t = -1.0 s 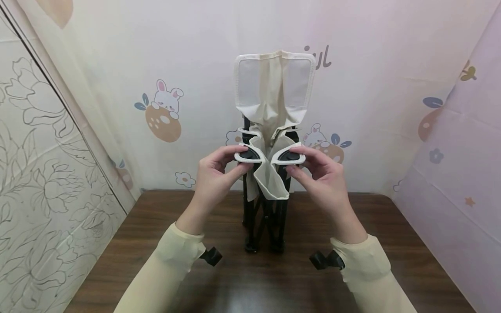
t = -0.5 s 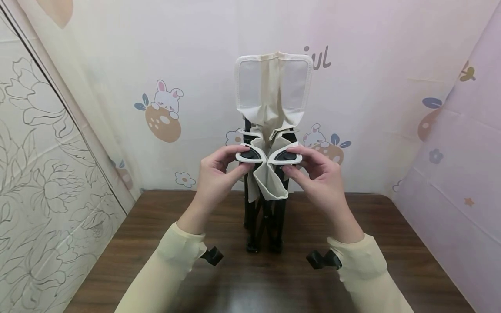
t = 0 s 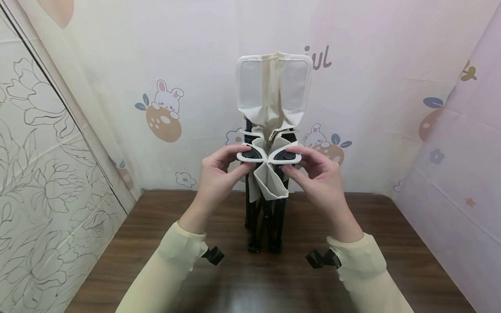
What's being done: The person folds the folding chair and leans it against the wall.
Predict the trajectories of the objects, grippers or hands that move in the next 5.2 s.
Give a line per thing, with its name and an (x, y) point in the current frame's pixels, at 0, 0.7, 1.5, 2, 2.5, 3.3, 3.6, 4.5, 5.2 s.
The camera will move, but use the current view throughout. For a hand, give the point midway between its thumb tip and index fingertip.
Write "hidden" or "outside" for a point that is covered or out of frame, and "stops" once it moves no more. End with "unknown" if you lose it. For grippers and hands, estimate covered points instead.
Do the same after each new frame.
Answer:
left hand: (259, 156) (261, 156) (255, 158) (241, 172) (235, 198) (247, 226) (253, 238) (256, 249) (256, 252)
right hand: (294, 161) (293, 160) (298, 164) (311, 178) (301, 215) (289, 240) (288, 245) (287, 252) (287, 253)

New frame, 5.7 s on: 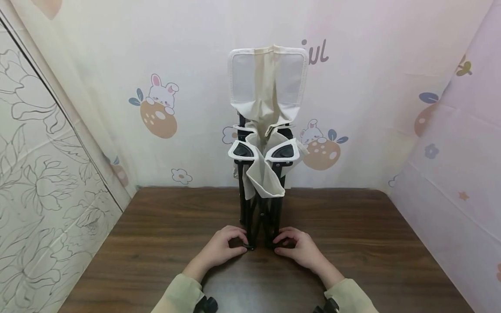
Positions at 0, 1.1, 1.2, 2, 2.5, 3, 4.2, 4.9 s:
cream folding chair with black frame: (263, 148) (263, 147) (263, 148) (263, 146) (264, 141) (264, 138) stops
left hand: (253, 249) (253, 248) (254, 247) (254, 245) (254, 239) (255, 234) stops
right hand: (283, 248) (282, 248) (282, 247) (282, 246) (282, 239) (283, 234) stops

